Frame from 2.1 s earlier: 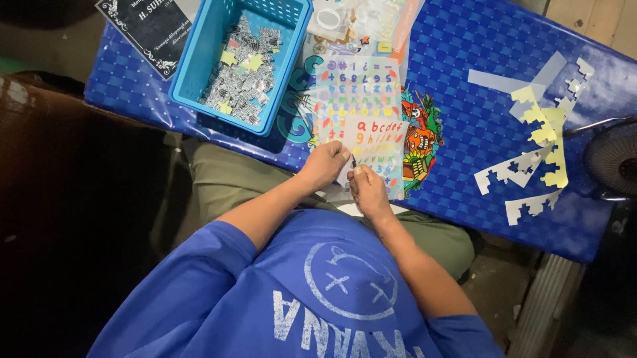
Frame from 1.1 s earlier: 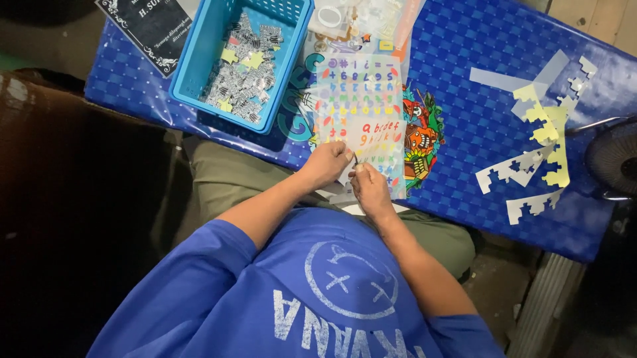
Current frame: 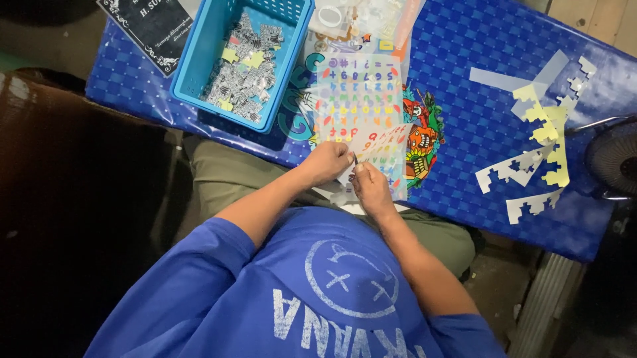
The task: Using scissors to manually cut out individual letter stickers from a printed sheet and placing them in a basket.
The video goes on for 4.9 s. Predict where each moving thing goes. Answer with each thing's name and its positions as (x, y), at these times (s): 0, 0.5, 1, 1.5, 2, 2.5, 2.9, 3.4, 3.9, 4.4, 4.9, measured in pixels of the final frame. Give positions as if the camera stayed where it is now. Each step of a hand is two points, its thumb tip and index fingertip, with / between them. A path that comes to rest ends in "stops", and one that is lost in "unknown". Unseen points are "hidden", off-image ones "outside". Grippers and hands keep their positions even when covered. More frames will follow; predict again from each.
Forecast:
small red-handled scissors: (356, 164) (356, 166) (357, 164) (362, 161) (368, 159) (367, 160) (366, 159) (380, 157) (384, 147) (428, 130) (427, 156)
left hand: (351, 155)/(341, 164) (350, 157)/(342, 165) (351, 158)/(343, 165) (352, 153)/(351, 153) (352, 156)/(350, 151) (358, 164)/(354, 161) (358, 166)/(355, 160) (346, 152)/(349, 145) (339, 151)/(351, 152) (333, 131)/(321, 120) (369, 149)/(366, 145)
right hand: (359, 165)/(352, 177) (360, 165)/(352, 177) (361, 164)/(352, 176) (365, 161)/(354, 173) (371, 160)/(361, 173) (371, 160)/(360, 174) (370, 161)/(361, 176) (375, 161)/(366, 168) (377, 151)/(379, 137) (414, 127)/(418, 129) (414, 152)/(409, 163)

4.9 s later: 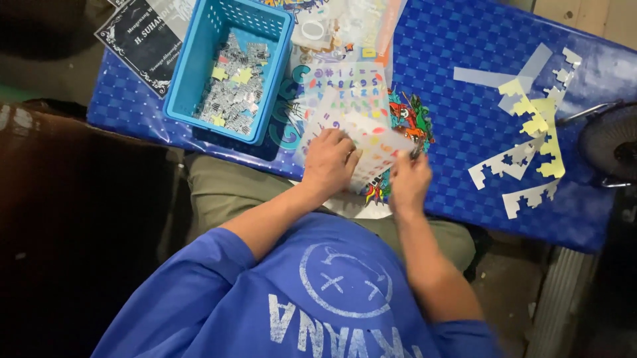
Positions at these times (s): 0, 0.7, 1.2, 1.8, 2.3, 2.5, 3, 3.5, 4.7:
small red-handled scissors: (414, 154) (384, 180) (390, 176) (390, 175) (384, 174) (384, 174) (400, 172) (415, 156) (363, 187)
translucent alphabet sticker sheet: (356, 149) (348, 152) (343, 154) (335, 144) (331, 151) (332, 152) (343, 150) (359, 169) (357, 170)
left hand: (357, 152)/(353, 148) (344, 148)/(345, 140) (356, 146)/(350, 154) (357, 149)/(358, 151) (349, 142)/(349, 142) (346, 144)/(346, 141) (362, 147)/(361, 133) (355, 154)/(355, 151) (354, 150)/(358, 152)
right hand: (401, 152)/(398, 162) (380, 169)/(378, 177) (387, 164)/(380, 177) (384, 167)/(381, 176) (374, 172)/(371, 179) (374, 172)/(371, 178) (390, 164)/(389, 173) (404, 156)/(401, 166) (366, 175)/(351, 178)

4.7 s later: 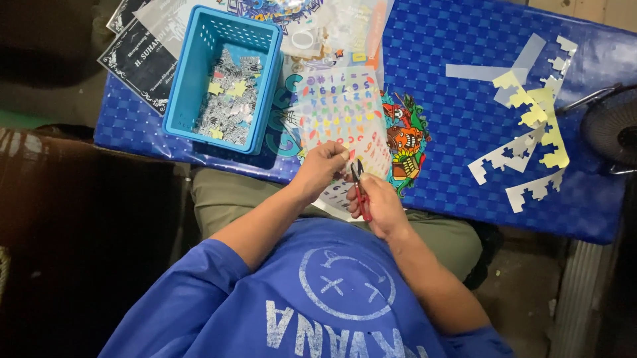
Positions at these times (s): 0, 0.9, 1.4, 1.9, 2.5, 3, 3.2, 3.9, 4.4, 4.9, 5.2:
small red-handled scissors: (361, 191) (359, 174) (358, 171) (359, 170) (362, 169) (366, 167) (370, 165) (376, 167) (373, 166) (373, 168) (375, 173)
translucent alphabet sticker sheet: (353, 174) (354, 176) (355, 177) (357, 178) (361, 179) (362, 179) (365, 176) (367, 180) (360, 179) (358, 177) (345, 163)
left hand: (349, 154)/(354, 156) (349, 157)/(352, 161) (351, 161)/(352, 165) (352, 161)/(354, 165) (354, 162)/(355, 167) (346, 159)/(346, 153) (332, 140)/(339, 145) (368, 176)/(360, 181) (366, 155)/(358, 167) (366, 148)/(358, 160) (362, 142)/(361, 145)
right hand: (363, 178)/(348, 183) (365, 168)/(350, 175) (362, 162)/(351, 184) (364, 163)/(353, 184) (366, 161)/(354, 184) (373, 165)/(359, 176) (375, 162)/(361, 182) (381, 161)/(368, 180) (381, 165)/(365, 174) (381, 166)/(363, 172) (381, 171)/(366, 173)

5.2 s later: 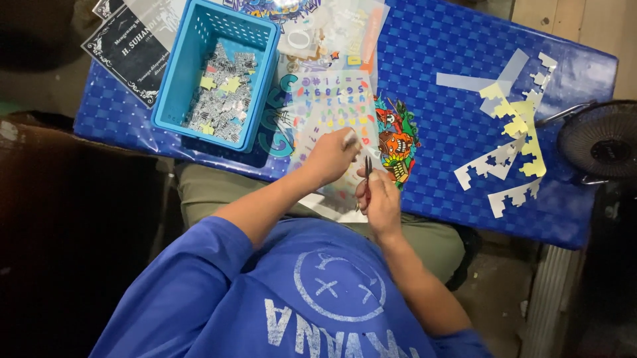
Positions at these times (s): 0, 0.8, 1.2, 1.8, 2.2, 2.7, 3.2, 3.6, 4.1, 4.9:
translucent alphabet sticker sheet: (338, 164) (328, 168) (329, 167) (330, 167) (330, 167) (328, 169) (328, 169) (328, 169) (328, 169) (334, 177)
left hand: (356, 144)/(354, 147) (356, 162)/(355, 171) (355, 163)/(354, 171) (354, 165)/(354, 174) (352, 166)/(352, 173) (352, 162)/(351, 171) (351, 162)/(351, 170) (352, 164)/(351, 172) (354, 164)/(352, 172) (352, 163)/(351, 166)
right hand: (374, 173)/(358, 175) (368, 183)/(354, 190) stops

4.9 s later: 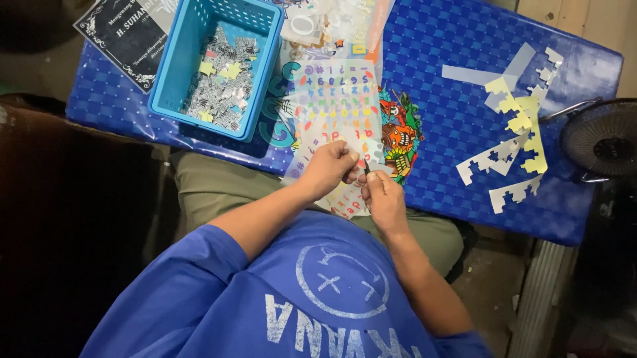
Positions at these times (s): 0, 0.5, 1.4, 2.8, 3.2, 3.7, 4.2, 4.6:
left hand: (356, 156)/(354, 160) (357, 156)/(356, 161) (361, 153)/(361, 154) (364, 166)/(361, 175) (363, 167)/(359, 175) (362, 168)/(357, 176) (360, 159)/(358, 165) (358, 162)/(356, 167)

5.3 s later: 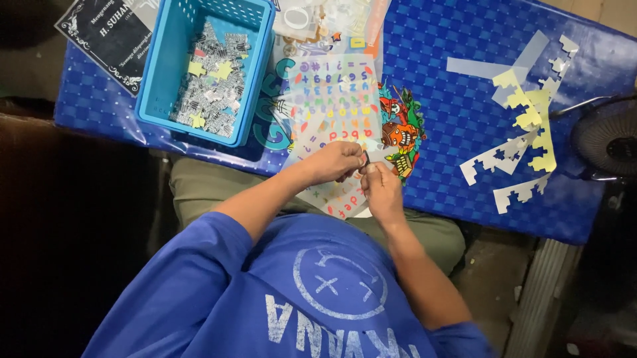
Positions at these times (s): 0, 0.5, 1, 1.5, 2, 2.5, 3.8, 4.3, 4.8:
small red-handled scissors: (367, 165) (380, 174) (380, 182) (368, 187) (381, 184) (386, 183) (420, 172) (405, 179) (390, 187)
translucent alphabet sticker sheet: (337, 167) (334, 171) (331, 172) (336, 173) (343, 172) (345, 171) (381, 148) (401, 135) (349, 106)
small cut-out red sticker piece: hidden (334, 139) (200, 61) hidden hidden hidden hidden hidden hidden
left hand: (360, 164)/(357, 169) (334, 138)/(336, 140) (237, 86)/(215, 59) (311, 171)/(303, 142) (317, 172)/(299, 137) (315, 173)/(297, 142) (362, 162)/(348, 126) (352, 144)/(353, 145) (340, 143)/(340, 135)
right hand: (373, 167)/(362, 176) (384, 171)/(372, 177) (377, 178)/(375, 182) (358, 190)/(356, 190) (371, 187)/(369, 182) (372, 185)/(379, 175) (409, 165)/(409, 165) (440, 153)/(419, 148) (385, 185)/(376, 180)

